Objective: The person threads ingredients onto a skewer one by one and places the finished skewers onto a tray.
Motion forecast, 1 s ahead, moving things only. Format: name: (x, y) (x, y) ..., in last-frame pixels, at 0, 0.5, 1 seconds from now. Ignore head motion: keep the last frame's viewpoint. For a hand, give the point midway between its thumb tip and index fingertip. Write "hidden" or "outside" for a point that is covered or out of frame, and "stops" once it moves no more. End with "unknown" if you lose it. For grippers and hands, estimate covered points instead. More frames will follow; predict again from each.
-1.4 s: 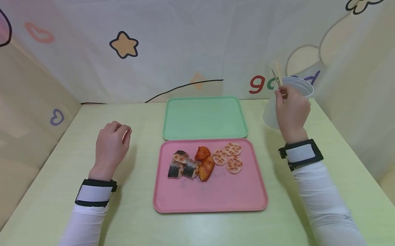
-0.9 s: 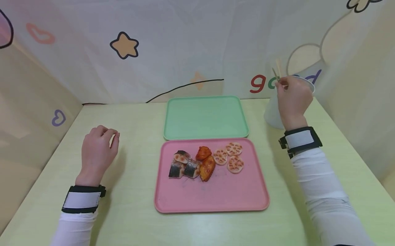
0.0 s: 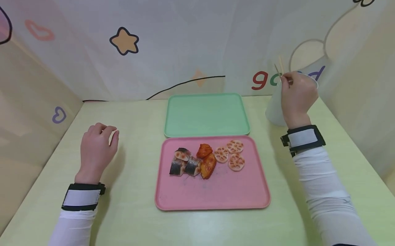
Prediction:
left hand: (124, 131) (140, 121) (157, 113)
right hand: (282, 77) (291, 63) (308, 52)

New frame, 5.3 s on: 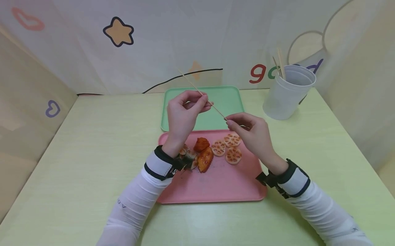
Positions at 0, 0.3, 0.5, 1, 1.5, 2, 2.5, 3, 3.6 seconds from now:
thin wooden skewer: (207, 100) (217, 94) (222, 92) (243, 93) (249, 92) (247, 98) (235, 91) (228, 95) (220, 100)
lotus root slice: (233, 155) (233, 155) (233, 155) (234, 155) (235, 156) (237, 151) (213, 131) (185, 109) (169, 87)
left hand: (210, 100) (225, 120) (232, 133) (236, 151) (239, 152) (240, 150) (217, 132) (190, 110) (173, 89)
right hand: (229, 121) (240, 115) (249, 114) (266, 114) (272, 113) (272, 112) (264, 107) (259, 109) (255, 112)

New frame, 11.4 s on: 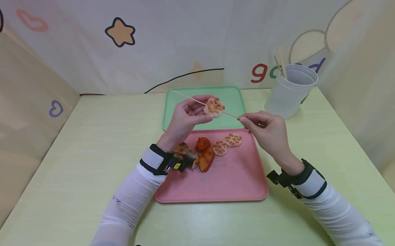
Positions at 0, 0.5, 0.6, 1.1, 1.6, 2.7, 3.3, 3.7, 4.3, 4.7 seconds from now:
thin wooden skewer: (206, 105) (202, 107) (203, 107) (203, 108) (212, 104) (246, 107) (245, 102) (237, 96) (228, 89) (221, 88)
lotus root slice: (214, 107) (220, 114) (220, 114) (220, 114) (229, 112) (261, 115) (261, 110) (252, 105) (245, 98) (239, 97)
lotus root slice: (220, 148) (220, 148) (220, 148) (220, 148) (220, 148) (221, 148) (220, 139) (210, 127) (194, 103) (172, 79)
left hand: (213, 109) (220, 115) (220, 115) (220, 116) (222, 117) (222, 149) (226, 141) (215, 128) (197, 103) (177, 80)
right hand: (241, 120) (236, 122) (236, 122) (236, 124) (243, 121) (273, 123) (272, 118) (263, 113) (257, 107) (252, 106)

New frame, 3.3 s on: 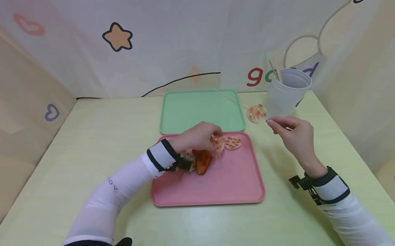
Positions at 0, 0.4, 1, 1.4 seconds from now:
thin wooden skewer: (241, 105) (233, 100) (225, 92) (217, 92)
lotus root slice: (257, 113) (248, 108) (241, 101) (235, 100)
lotus root slice: (217, 142) (207, 130) (191, 106) (169, 84)
left hand: (223, 143) (212, 131) (194, 107) (174, 84)
right hand: (267, 121) (259, 116) (253, 111) (248, 110)

